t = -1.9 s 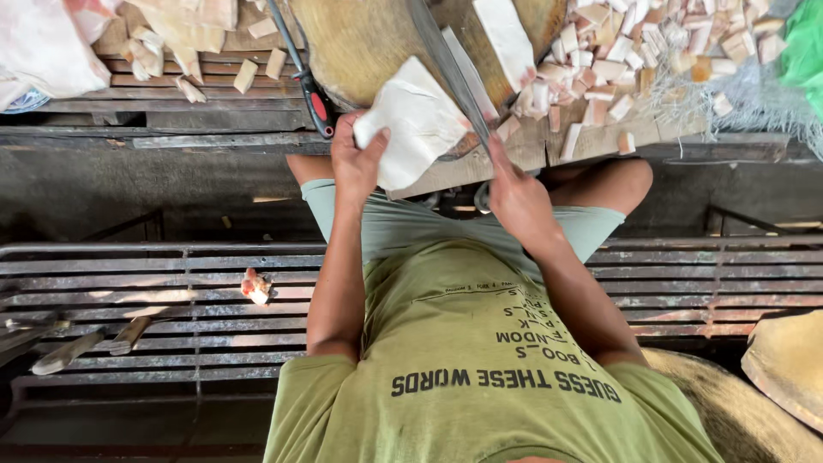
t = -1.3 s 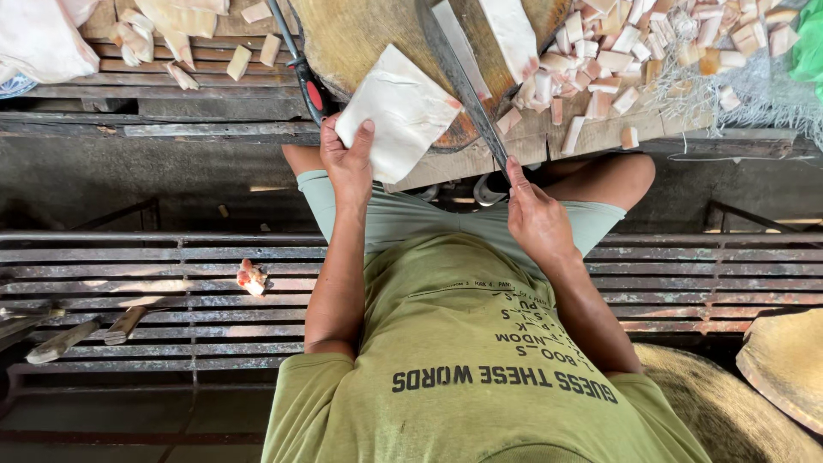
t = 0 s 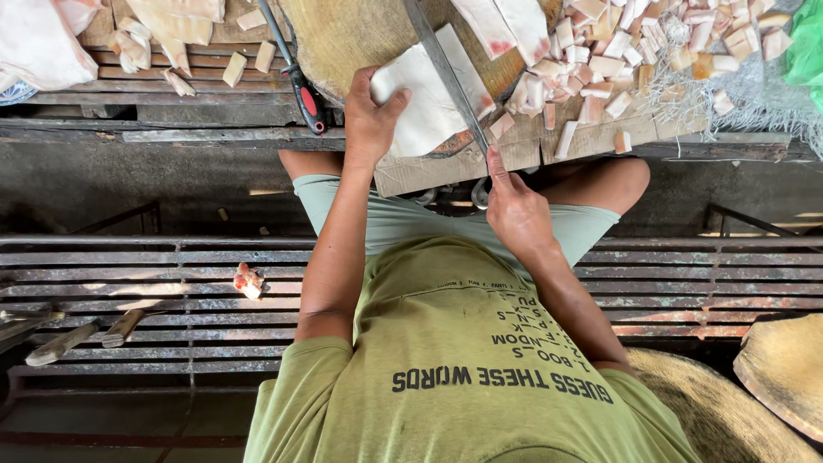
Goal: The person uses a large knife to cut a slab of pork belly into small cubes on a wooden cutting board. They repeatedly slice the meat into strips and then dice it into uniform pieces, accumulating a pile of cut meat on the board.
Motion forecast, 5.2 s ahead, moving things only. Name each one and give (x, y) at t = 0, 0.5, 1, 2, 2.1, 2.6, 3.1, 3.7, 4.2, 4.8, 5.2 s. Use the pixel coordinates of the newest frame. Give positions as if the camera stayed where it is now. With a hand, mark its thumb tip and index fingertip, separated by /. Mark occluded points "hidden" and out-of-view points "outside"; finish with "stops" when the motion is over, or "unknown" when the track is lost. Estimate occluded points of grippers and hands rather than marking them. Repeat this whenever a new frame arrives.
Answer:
large machete knife: (457, 90) (687, 126) (474, 79) (459, 13) (501, 101) (456, 87) (580, 91) (434, 33) (482, 127) (494, 88) (446, 95)
square white pork skin slab: (431, 93) (435, 90) (421, 108) (476, 104) (453, 90) (438, 94) (443, 93) (458, 105) (409, 111) (435, 90) (434, 89)
left hand: (406, 93)/(387, 74) (407, 90)/(388, 73) (391, 102)/(379, 100) (457, 67)/(449, 59) (431, 66)/(422, 60) (405, 91)/(393, 69) (407, 90)/(396, 67) (451, 87)/(456, 73) (366, 96)/(360, 93) (410, 71)/(398, 59) (404, 82)/(387, 64)
right hand: (497, 191)/(496, 146) (570, 186)/(619, 167) (505, 170)/(508, 128) (521, 178)/(520, 149) (525, 179)/(528, 139) (498, 191)/(500, 144) (545, 187)/(554, 163) (485, 140)/(484, 94) (523, 225)/(526, 186) (516, 182)/(524, 140) (493, 188)/(488, 142)

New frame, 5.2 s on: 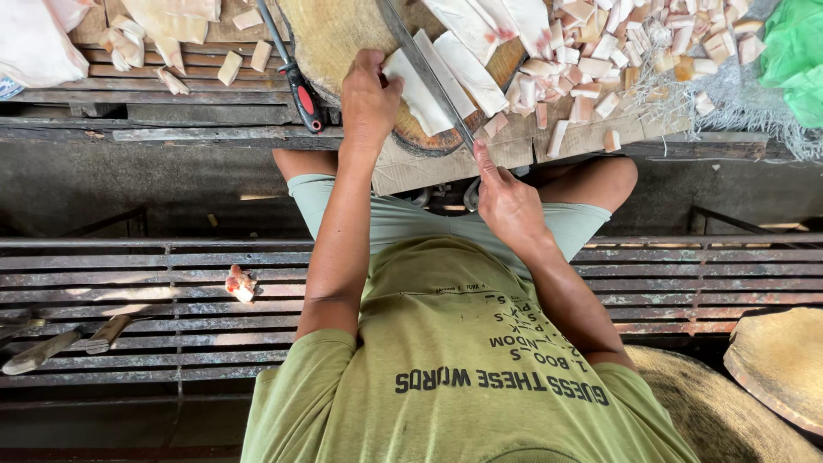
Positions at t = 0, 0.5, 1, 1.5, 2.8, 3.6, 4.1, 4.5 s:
large machete knife: (440, 90) (451, 91) (428, 61) (556, 90) (580, 88) (565, 85) (551, 83) (542, 90)
bunch of white pork strips: (489, 28) (489, 28) (489, 28) (517, 21) (546, 10) outside stops
short white pork strip: hidden hidden hidden hidden (434, 55) (449, 59) outside outside
left hand: (398, 77)/(380, 59) (397, 76)/(388, 57) (405, 58)/(401, 51) (449, 97)/(482, 0) outside (429, 40)/(443, 35) outside outside
right hand: (487, 182)/(482, 136) (510, 181)/(517, 145) (470, 153)/(468, 99) (545, 176)/(566, 135) (561, 165)/(588, 128) (552, 165)/(575, 125) (543, 163)/(564, 121) (537, 167)/(555, 126)

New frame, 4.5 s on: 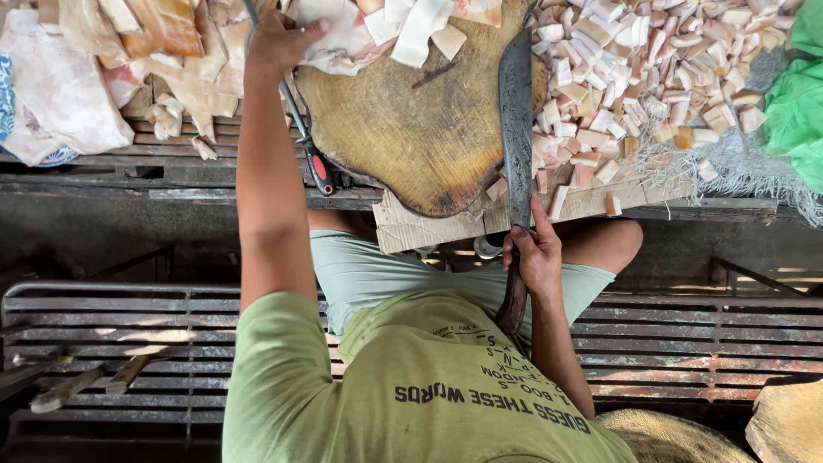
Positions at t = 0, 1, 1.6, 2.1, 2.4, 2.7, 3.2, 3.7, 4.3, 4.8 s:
large machete knife: (518, 165) (514, 168) (476, 164) (445, 168) (644, 198) (453, 172) (463, 164) (448, 166) (444, 190) (451, 199)
irregular pinkish pork slab: (337, 36) (353, 54) (394, 177) (386, 183) (387, 182) (386, 185) (391, 186) (390, 181) (387, 197) (382, 184)
left hand: (328, 32)/(302, 36) (350, 18)/outside (399, 200)/(383, 184) (378, 204)/(373, 195) (378, 202)/(375, 194) (375, 205)/(371, 194) (388, 199)/(383, 191) (387, 200)/(382, 191) (387, 202)/(381, 188) (372, 187)/(372, 179)
right hand: (516, 234)/(532, 197) (516, 236)/(532, 198) (504, 249)/(509, 210) (484, 247)/(480, 208) (537, 247)/(560, 223) (490, 256)/(488, 218) (488, 249)/(490, 212) (485, 248)/(487, 214) (485, 261)/(482, 221) (489, 283)/(485, 245)

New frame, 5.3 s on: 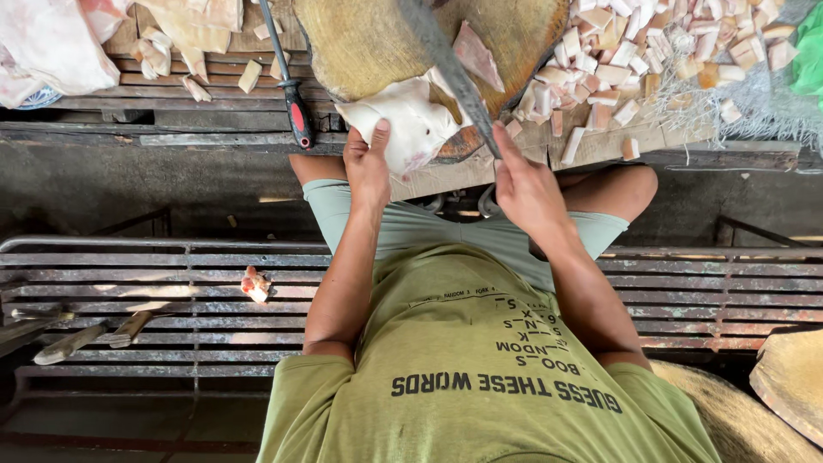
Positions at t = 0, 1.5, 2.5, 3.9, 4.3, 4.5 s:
large machete knife: (463, 87) (502, 89) (459, 114) (471, 96) (463, 100) (469, 109)
irregular pinkish pork slab: (405, 122) (409, 95) (424, 102) (424, 113) (420, 103) (414, 115)
bunch of pink pork trimmings: (477, 55) (504, 26) (496, 32) stops
left hand: (383, 123)/(379, 111) (392, 92)/(389, 78) (424, 118)/(404, 102) (422, 139)/(408, 108) (422, 137)/(409, 102) (406, 128)/(399, 91)
right hand: (502, 167)/(501, 121) (534, 182)/(537, 143) (507, 206)/(503, 167) (518, 198)/(522, 157) (507, 194)/(510, 150) (508, 192)/(508, 145)

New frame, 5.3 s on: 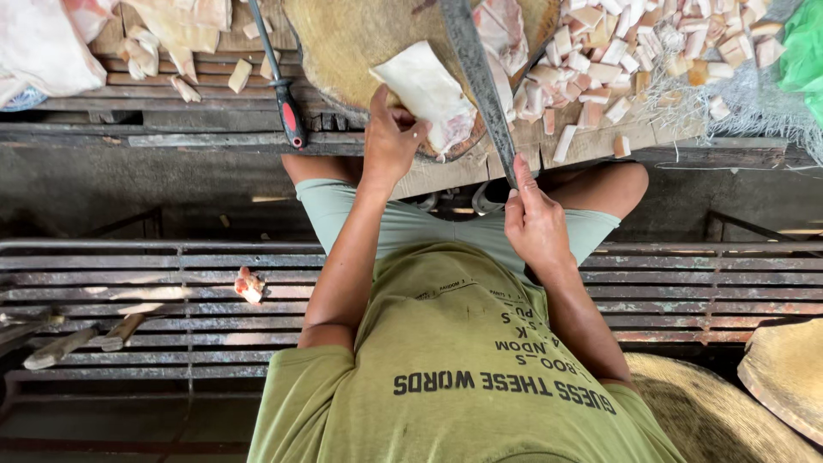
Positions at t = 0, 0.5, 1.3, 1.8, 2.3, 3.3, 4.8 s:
large machete knife: (489, 96) (497, 102) (457, 108) (483, 133) (461, 97) (563, 110) (544, 106)
irregular pinkish pork slab: (428, 94) (425, 89) (421, 83) (420, 94) (427, 105) (414, 45) hidden
bunch of pink pork trimmings: (502, 39) (502, 39) (502, 39) (502, 39) (502, 39) (503, 39) outside
left hand: (425, 122)/(382, 83) (423, 119)/(382, 80) (443, 137)/(443, 122) (426, 142)/(424, 124) (433, 151)/(430, 135) (445, 120)/(468, 49) outside
right hand: (514, 196)/(521, 153) (533, 206)/(547, 170) (506, 195)/(503, 155) (525, 230)/(531, 192) (506, 192)/(512, 150) (549, 187)/(574, 147) (540, 178)/(559, 137)

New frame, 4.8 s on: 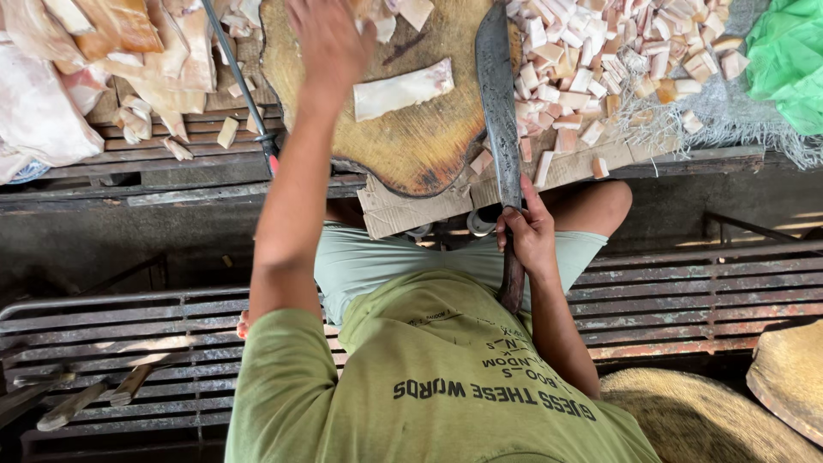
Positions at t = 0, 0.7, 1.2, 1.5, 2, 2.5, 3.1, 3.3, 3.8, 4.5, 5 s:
large machete knife: (504, 144) (472, 134) (513, 145) (447, 142) (513, 144) (528, 147) (509, 152) (426, 157) (425, 157) (423, 163) (468, 147)
long white pork strip: (404, 90) (425, 147) (413, 160) (408, 162) (410, 165) (411, 165) (410, 163) (409, 168) (412, 163) (407, 170) hidden
left hand: (369, 30)/outside (434, 170)/(419, 134) (404, 194)/(390, 161) (391, 208)/(386, 173) (373, 213)/(384, 182) (367, 204)/(384, 184) (374, 195)/(389, 177) (378, 191)/(393, 174) (383, 192)/(397, 175) (393, 190)/(396, 180) (340, 120)/(331, 110)
right hand: (510, 211)/(523, 171) (502, 227)/(508, 187) (529, 224)/(545, 196) (494, 232)/(488, 192) (513, 229)/(529, 199) (521, 229)/(540, 201) (503, 232)/(520, 205) (480, 232)/(470, 195) (480, 232)/(472, 197) (483, 244)/(475, 208) (523, 217)/(520, 183)

